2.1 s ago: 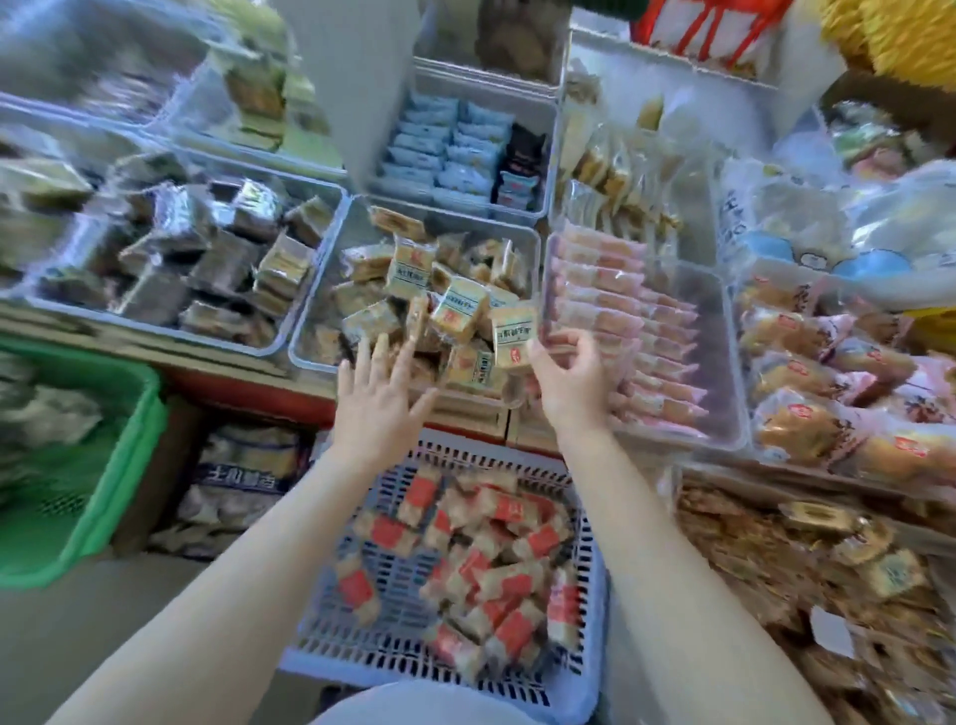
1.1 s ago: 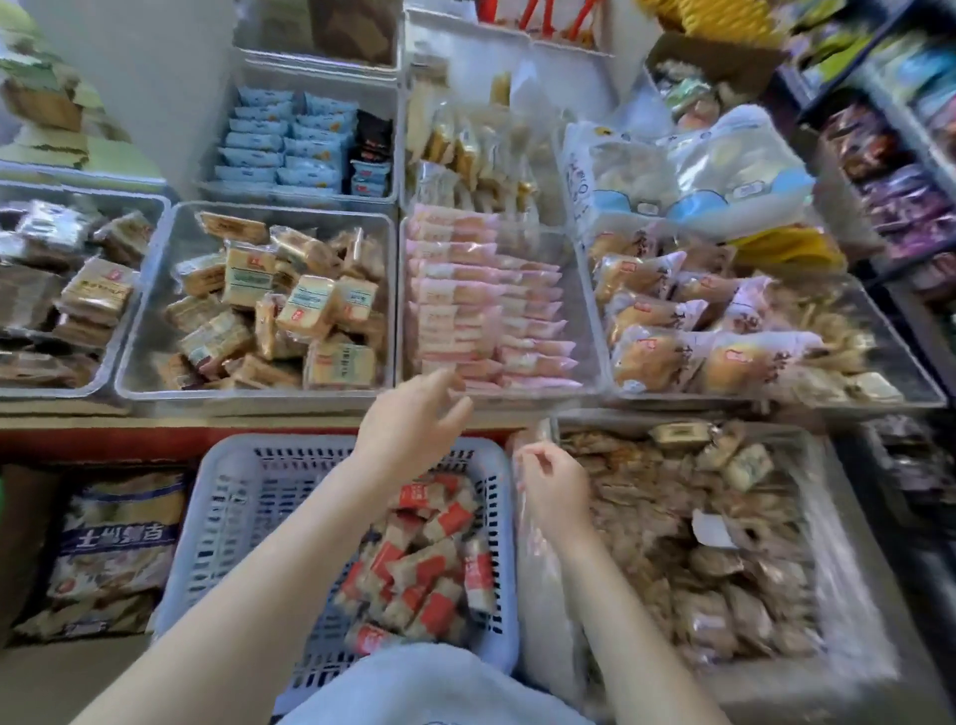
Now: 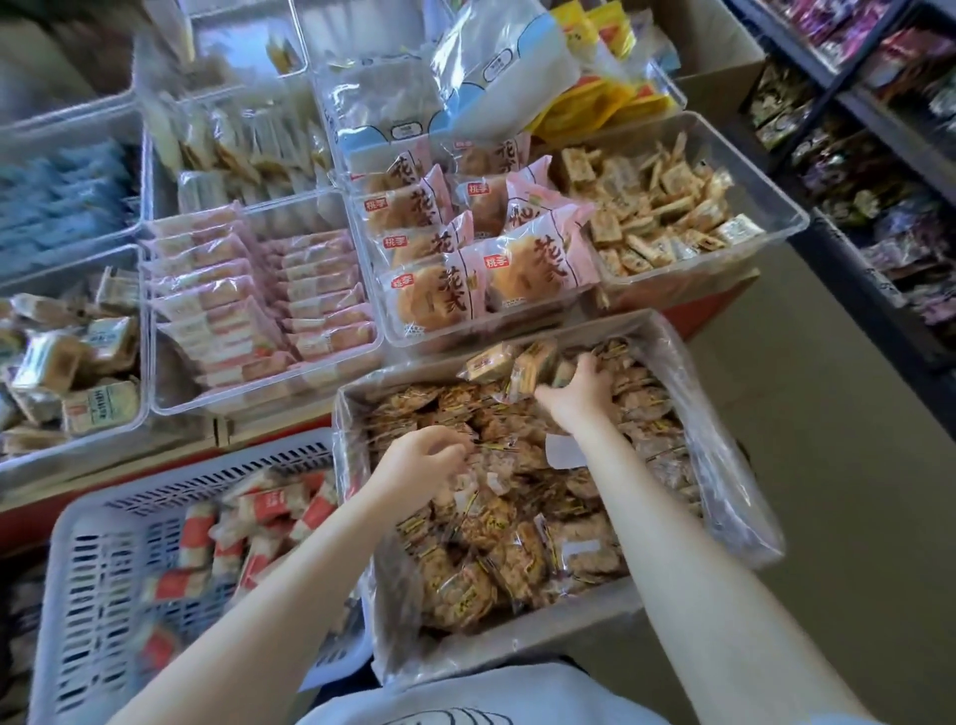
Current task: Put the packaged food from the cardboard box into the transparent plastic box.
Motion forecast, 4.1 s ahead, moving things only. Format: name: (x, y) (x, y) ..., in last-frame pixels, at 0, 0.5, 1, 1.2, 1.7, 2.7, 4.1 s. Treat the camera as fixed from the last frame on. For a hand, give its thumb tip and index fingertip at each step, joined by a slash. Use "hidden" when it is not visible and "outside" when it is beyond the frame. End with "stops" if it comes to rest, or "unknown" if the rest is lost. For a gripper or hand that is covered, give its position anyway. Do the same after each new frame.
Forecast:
tan snack packet with green label: (566, 372) (439, 442) (386, 455) (340, 445) (112, 362) (10, 367) hidden
tan snack packet with green label: (530, 369) (537, 442) hidden hidden hidden hidden (465, 477)
left hand: (458, 446)/(473, 446) (453, 426)/(457, 424) (356, 423)/(395, 433) (309, 416)/(343, 420) (42, 401)/outside (23, 405)/outside (462, 456)/(467, 455)
right hand: (539, 388)/(577, 361) (557, 397)/(543, 399) (456, 481)/(458, 503) (354, 420)/(359, 448) (123, 358)/(144, 350) (83, 355)/(82, 358) (496, 458)/(454, 463)

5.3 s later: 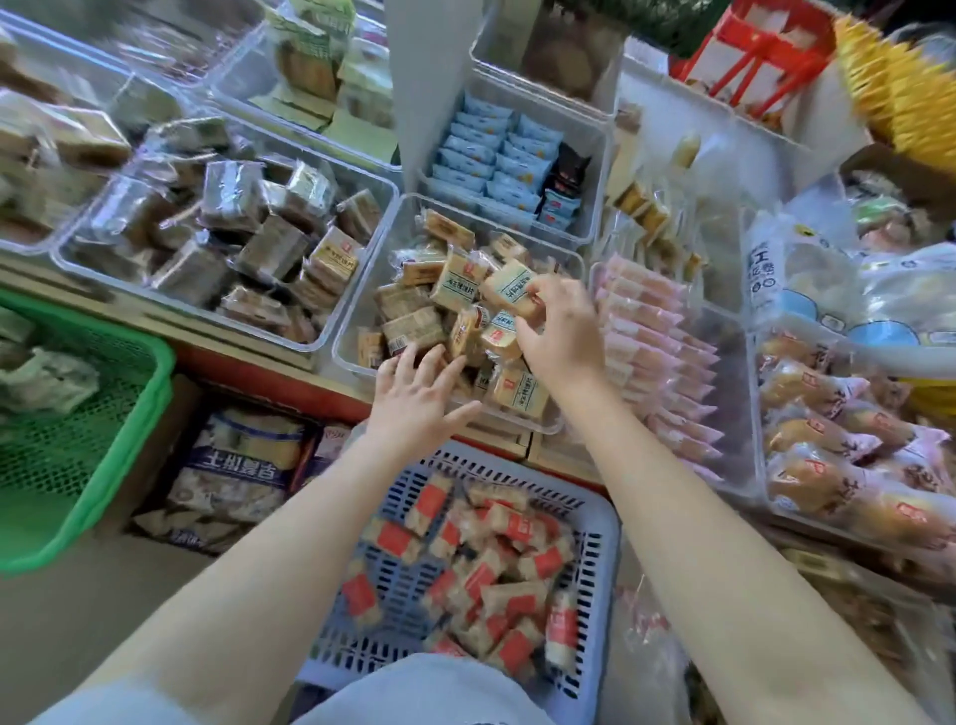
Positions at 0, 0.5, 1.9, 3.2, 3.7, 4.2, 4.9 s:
tan snack packet with green label: (512, 287) (488, 289) stops
tan snack packet with green label: (819, 567) hidden (811, 566) (404, 225) (401, 235) (418, 240) hidden
plastic-lined cardboard box of snacks: (814, 635) (814, 635) (814, 635) (814, 635) (814, 635) (814, 635) (773, 681)
left hand: (481, 399)/(461, 352) (478, 392)/(460, 351) (738, 560)/(720, 548) (418, 306)/(383, 265) (416, 308)/(382, 268) (414, 311)/(397, 293) (698, 681)/(648, 617)
right hand: (521, 320)/(529, 299) (497, 329)/(492, 304) (807, 578)/(817, 568) (440, 226)/(420, 214) (407, 257)/(394, 246) (538, 405)/(520, 405) outside

